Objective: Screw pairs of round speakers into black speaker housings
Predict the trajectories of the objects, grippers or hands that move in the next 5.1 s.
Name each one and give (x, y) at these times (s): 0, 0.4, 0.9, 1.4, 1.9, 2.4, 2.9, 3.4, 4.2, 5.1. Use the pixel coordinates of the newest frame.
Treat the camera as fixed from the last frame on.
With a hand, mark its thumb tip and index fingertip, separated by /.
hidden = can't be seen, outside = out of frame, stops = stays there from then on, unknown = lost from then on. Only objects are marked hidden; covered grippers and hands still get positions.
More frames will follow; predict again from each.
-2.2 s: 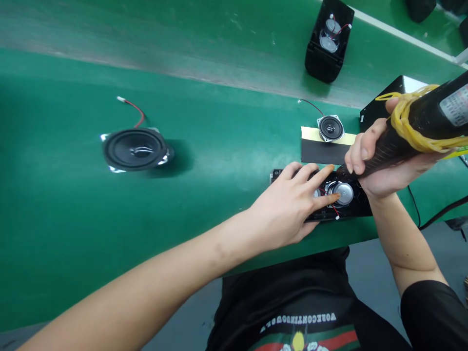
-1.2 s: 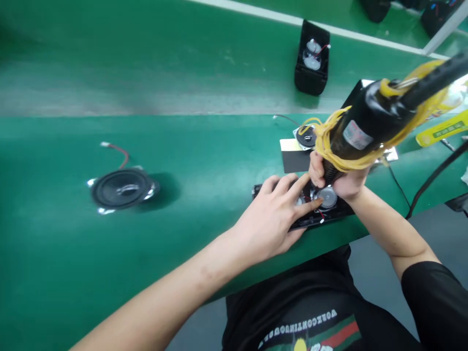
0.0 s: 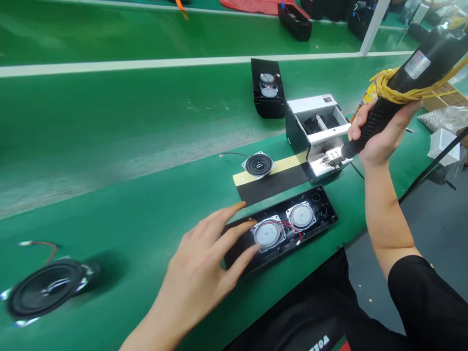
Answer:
black electric screwdriver wrapped with yellow cord: (399, 93) (402, 103) (302, 166) (294, 171) (288, 175) (268, 156) (251, 162) (227, 169) (355, 133) (401, 112)
left hand: (249, 242)/(254, 226) (258, 243)/(256, 224) (272, 234)/(272, 215) (280, 226)/(280, 228) (288, 238)/(282, 226) (272, 248)/(269, 223) (272, 245)/(270, 223) (270, 242)/(268, 224) (264, 241)/(267, 222) (260, 257)/(273, 232)
right hand: (423, 105)/(363, 122) (429, 124)/(364, 134) unknown

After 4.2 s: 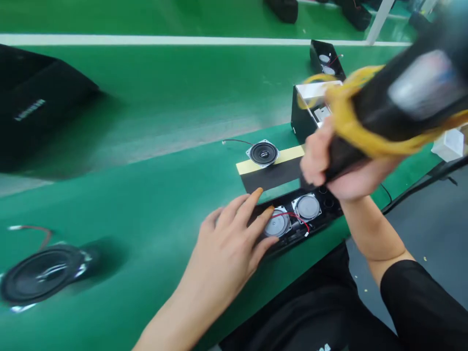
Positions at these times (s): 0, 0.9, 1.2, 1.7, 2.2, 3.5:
black electric screwdriver wrapped with yellow cord: (391, 109) (423, 99) (438, 92) (423, 96) (312, 159) (186, 171)
left hand: (270, 230)/(272, 211) (265, 246)/(279, 221) (262, 246)/(278, 221) (265, 247)/(280, 223) (270, 250)/(280, 224) (277, 250)/(283, 221)
right hand: (429, 128)/(315, 160) (462, 104)/(382, 129) outside/(390, 122) outside/(381, 128) unknown

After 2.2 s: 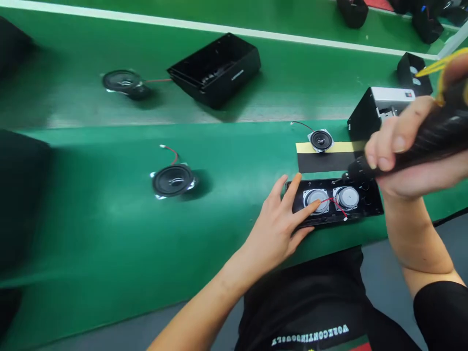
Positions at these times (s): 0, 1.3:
black electric screwdriver wrapped with yellow cord: (431, 135) (321, 126)

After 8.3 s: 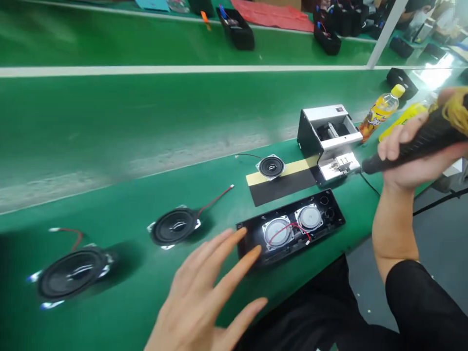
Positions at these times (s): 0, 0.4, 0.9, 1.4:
black electric screwdriver wrapped with yellow cord: (431, 135) (402, 109) (398, 131) hidden
left hand: (259, 277)/(275, 242) (312, 255)/(313, 224) (295, 234)/(303, 217) (298, 238)/(306, 215)
right hand: outside/(413, 135) (414, 119)/(369, 133) (429, 141)/(378, 144) unknown

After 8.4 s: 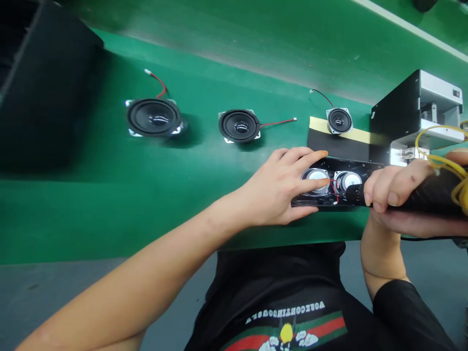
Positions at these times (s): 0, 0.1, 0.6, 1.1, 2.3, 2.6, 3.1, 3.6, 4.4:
black electric screwdriver wrapped with yellow cord: (428, 193) (421, 191) (408, 186) hidden outside outside outside outside outside
left hand: (314, 205)/(326, 184) (315, 205)/(327, 184) (315, 206)/(328, 184) (318, 210)/(327, 187) (293, 193)/(307, 181) stops
right hand: (457, 222)/outside (461, 224)/(447, 161) (451, 214)/(419, 167) unknown

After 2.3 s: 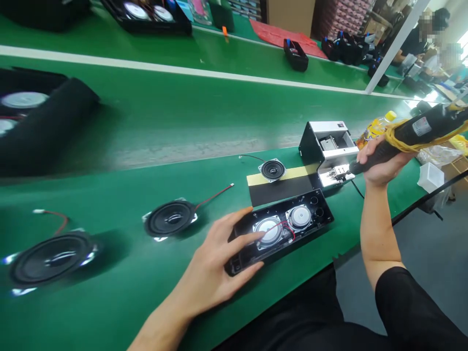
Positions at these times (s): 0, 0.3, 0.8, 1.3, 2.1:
black electric screwdriver wrapped with yellow cord: (406, 137) (405, 141) (410, 149) (402, 144) (401, 143)
right hand: (425, 146)/(375, 152) (416, 153)/(371, 156) (437, 158)/(378, 156) (430, 151)/(373, 156) (428, 151)/(372, 159)

